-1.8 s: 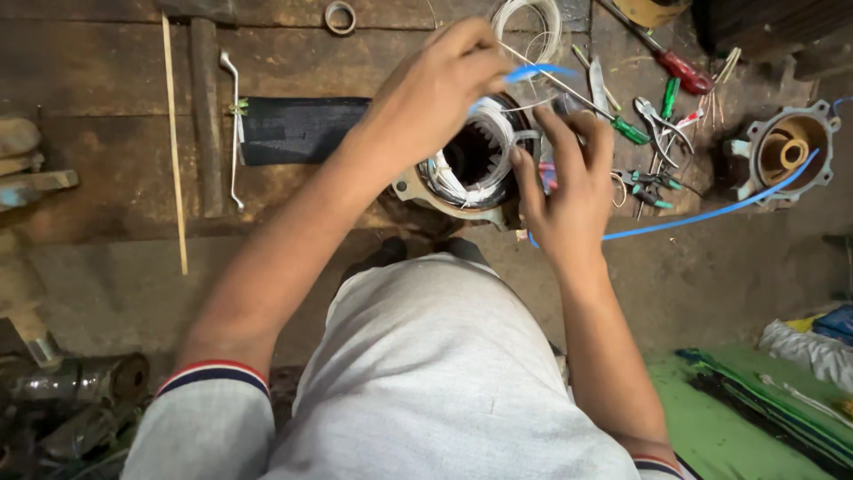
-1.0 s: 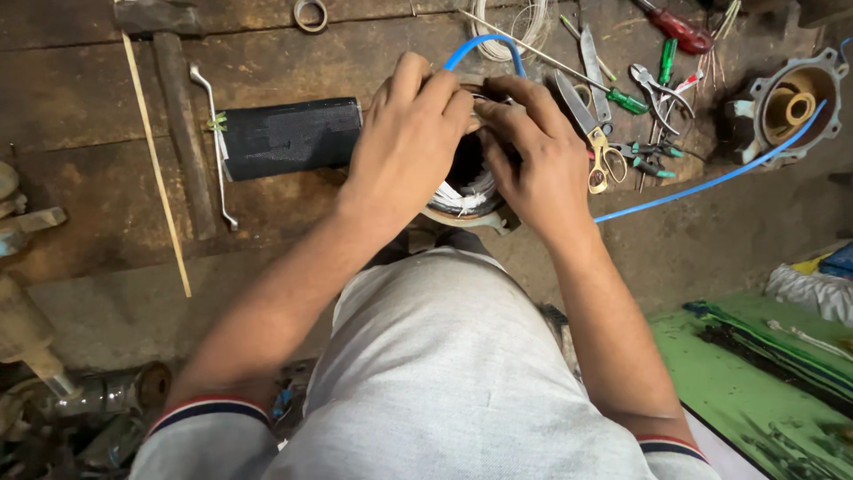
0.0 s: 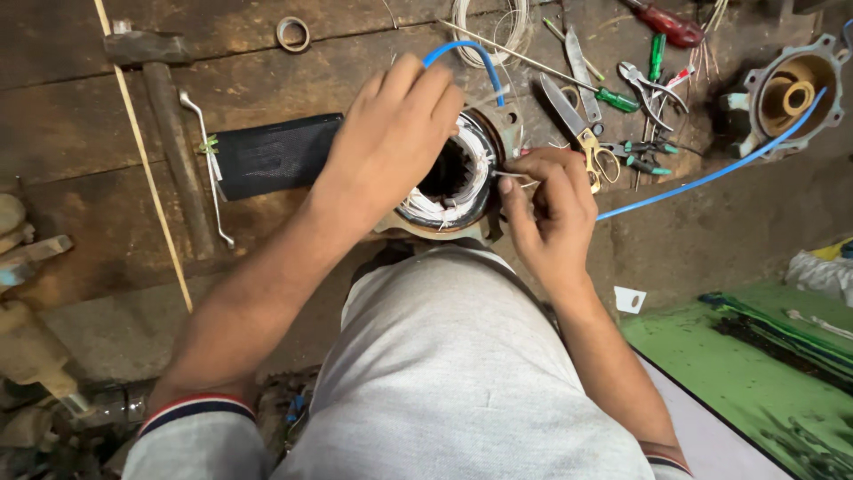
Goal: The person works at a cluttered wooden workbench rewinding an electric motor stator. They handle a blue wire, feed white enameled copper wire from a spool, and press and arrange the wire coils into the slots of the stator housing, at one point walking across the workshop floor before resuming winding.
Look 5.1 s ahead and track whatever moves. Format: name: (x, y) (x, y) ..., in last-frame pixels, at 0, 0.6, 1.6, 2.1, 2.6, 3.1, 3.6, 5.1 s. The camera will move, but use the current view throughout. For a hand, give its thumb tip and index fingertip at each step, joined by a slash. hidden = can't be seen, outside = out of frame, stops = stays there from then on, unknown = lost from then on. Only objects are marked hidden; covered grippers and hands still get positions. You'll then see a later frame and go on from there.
long blue cable: (476, 45) (478, 46) (468, 43) (463, 58) stops
left hand: (445, 124)/(446, 105) (450, 127)/(445, 109) (440, 120)/(438, 60) (439, 140)/(438, 65) (428, 241)/(430, 192) (397, 213)/(420, 187) (419, 207)/(413, 191) (424, 217)/(410, 137)
right hand: (510, 180)/(518, 166) (464, 159)/(481, 123) (465, 158)/(481, 130) (467, 168)/(484, 129) (464, 232)/(445, 197) (463, 227)/(452, 193) (471, 221)/(465, 199) (490, 223)/(505, 198)

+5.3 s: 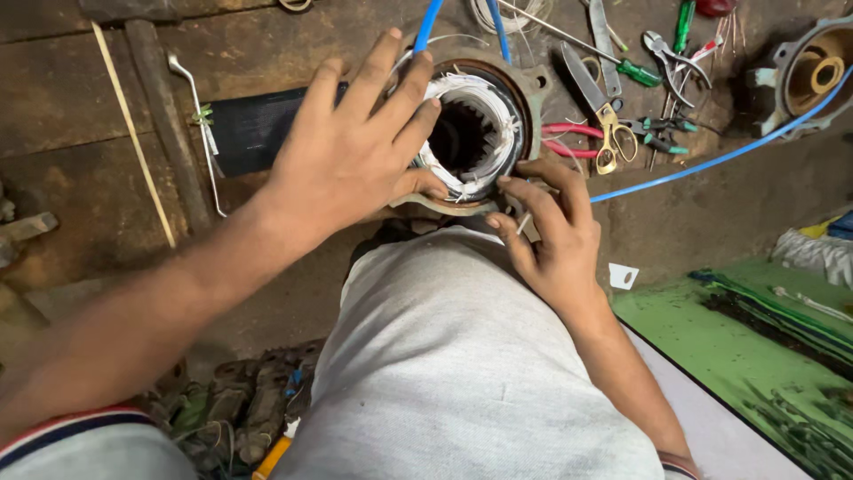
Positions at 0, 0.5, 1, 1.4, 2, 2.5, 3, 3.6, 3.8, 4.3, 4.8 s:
long blue cable: (497, 20) (497, 20) (532, 31) (524, 19) (503, 23) stops
left hand: (433, 192)/(427, 97) (419, 125)/(406, 40) (445, 86)/(446, 16) (468, 61)/(468, 14) (474, 194)/(456, 155) (463, 193)/(448, 186) (447, 171)/(429, 135) (463, 90)/(449, 74) (474, 88)/(458, 46) (430, 89)/(457, 46) (394, 195)/(374, 132)
right hand: (489, 217)/(509, 184) (493, 215)/(556, 159) (495, 213)/(546, 151) (498, 213)/(542, 146) (748, 66)/(796, 22) (539, 138)/(550, 120) (536, 121)/(534, 101) (488, 98)/(477, 63) (487, 92)/(466, 52) (528, 73)/(470, 55) (552, 172)/(543, 101)

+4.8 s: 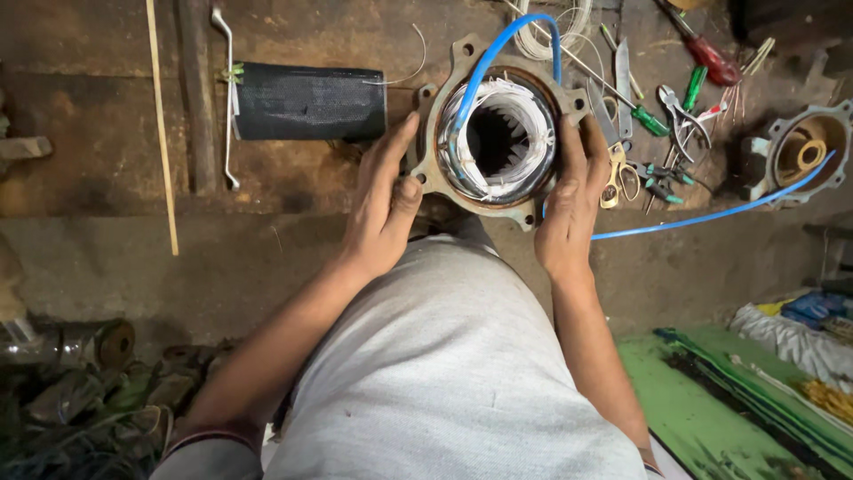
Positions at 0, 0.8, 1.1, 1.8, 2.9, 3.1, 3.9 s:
left hand: (418, 179)/(408, 116) (469, 227)/(478, 195) (477, 227)/(482, 198) (415, 226)/(427, 208) (452, 238)/(439, 215) (449, 257)/(438, 235) (393, 149)/(375, 109)
right hand: (572, 185)/(569, 121) (587, 255)/(553, 202) (539, 233)/(505, 198) (572, 253)/(553, 215) (568, 96)/(572, 57) (569, 94)/(570, 62) (514, 158)/(520, 123)

